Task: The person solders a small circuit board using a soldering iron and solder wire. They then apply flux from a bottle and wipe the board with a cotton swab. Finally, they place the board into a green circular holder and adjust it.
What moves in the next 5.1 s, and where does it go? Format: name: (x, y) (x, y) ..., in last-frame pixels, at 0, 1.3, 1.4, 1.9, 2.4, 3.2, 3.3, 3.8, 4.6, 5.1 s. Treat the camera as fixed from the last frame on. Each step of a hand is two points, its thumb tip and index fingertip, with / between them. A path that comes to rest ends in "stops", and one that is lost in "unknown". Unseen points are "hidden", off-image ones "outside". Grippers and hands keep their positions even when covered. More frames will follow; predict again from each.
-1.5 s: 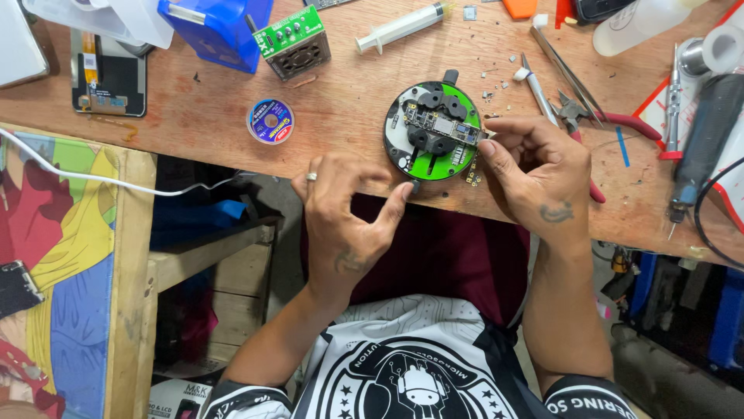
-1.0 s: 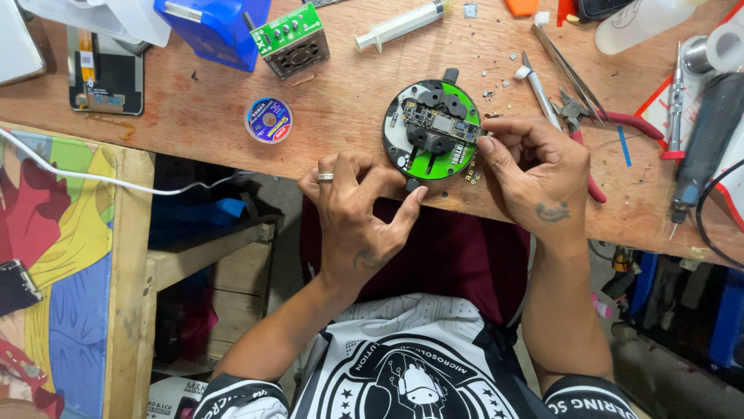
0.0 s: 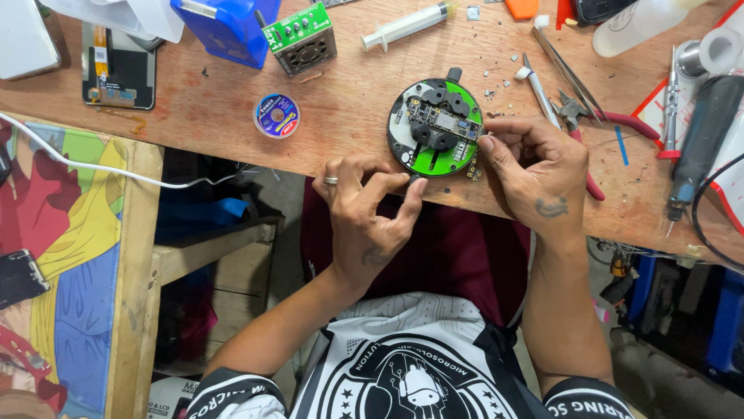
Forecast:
left hand: (422, 187)/(405, 185) (454, 53)/(470, 20) (458, 50)/(480, 20) (465, 60)/(490, 25) (463, 65)/(483, 30) (444, 50)/(466, 49) (443, 52)/(463, 54) (442, 53)/(462, 57) (447, 67)/(470, 67) (442, 69)/(472, 58)
right hand: (484, 140)/(488, 126) (479, 144)/(483, 132) (481, 143)/(484, 130) (483, 143)/(487, 129) (486, 142)/(493, 126) (485, 140)/(487, 128) (486, 141)/(487, 130) (475, 146)/(485, 123) (466, 142)/(476, 123) (465, 143)/(474, 125)

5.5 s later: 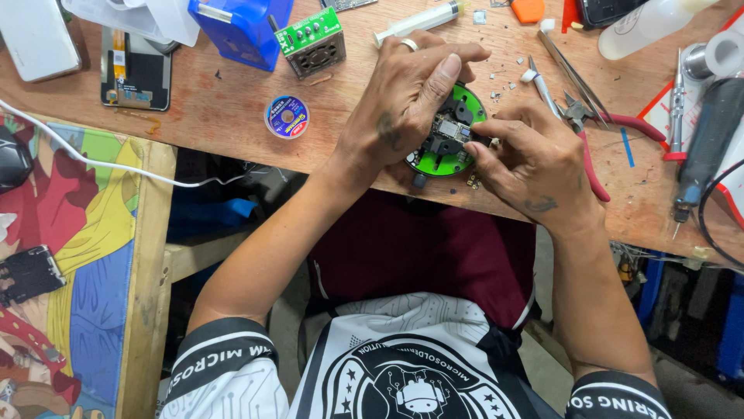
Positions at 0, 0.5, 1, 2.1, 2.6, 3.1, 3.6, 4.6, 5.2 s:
small narrow circuit board: (448, 129) (452, 130) (449, 131) (459, 133) (457, 133) (461, 138) (452, 136) stops
left hand: (456, 66)/(485, 49) (469, 73)/(498, 47) (461, 78)/(482, 61) (470, 89)/(485, 63) (467, 83)/(488, 60) (467, 86)/(487, 72) (443, 79)/(460, 62) (429, 192)/(418, 176) (434, 194)/(413, 189)
right hand: (470, 146)/(478, 126) (470, 147)/(479, 124) (468, 150)/(479, 125) (470, 145)/(484, 124) (469, 146)/(481, 124) (472, 158)/(480, 124) (537, 115)/(538, 103) (463, 187)/(502, 137) (467, 174)/(487, 140)

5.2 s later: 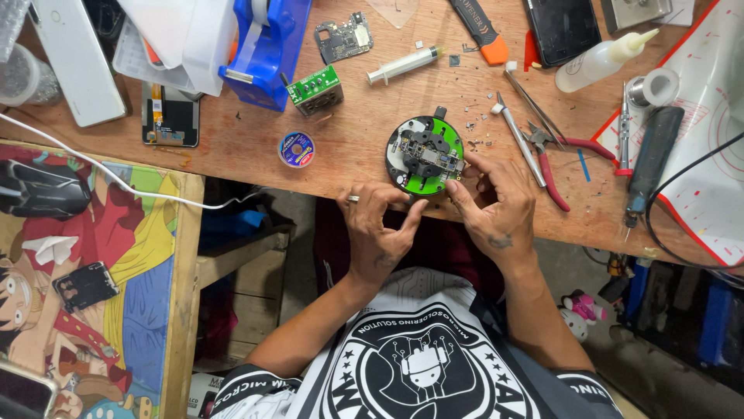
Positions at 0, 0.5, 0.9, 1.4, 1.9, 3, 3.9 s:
small narrow circuit board: (432, 157) (433, 155) (435, 156) (433, 155) (436, 154) (434, 143) (422, 140)
green circular board holder: (425, 155) (426, 155) (427, 155) (427, 154) (429, 153) (430, 143) (416, 139)
left hand: (423, 204)/(404, 200) (421, 203)/(410, 199) (417, 211)/(418, 208) (411, 201)/(405, 197) (421, 202)/(406, 201) (427, 191)/(408, 190) (400, 182)/(385, 179)
right hand: (451, 185)/(468, 156) (459, 172)/(467, 156) (461, 171)/(467, 158) (461, 169)/(468, 157) (459, 172)/(469, 151) (456, 174)/(475, 136) (519, 154)/(532, 131)

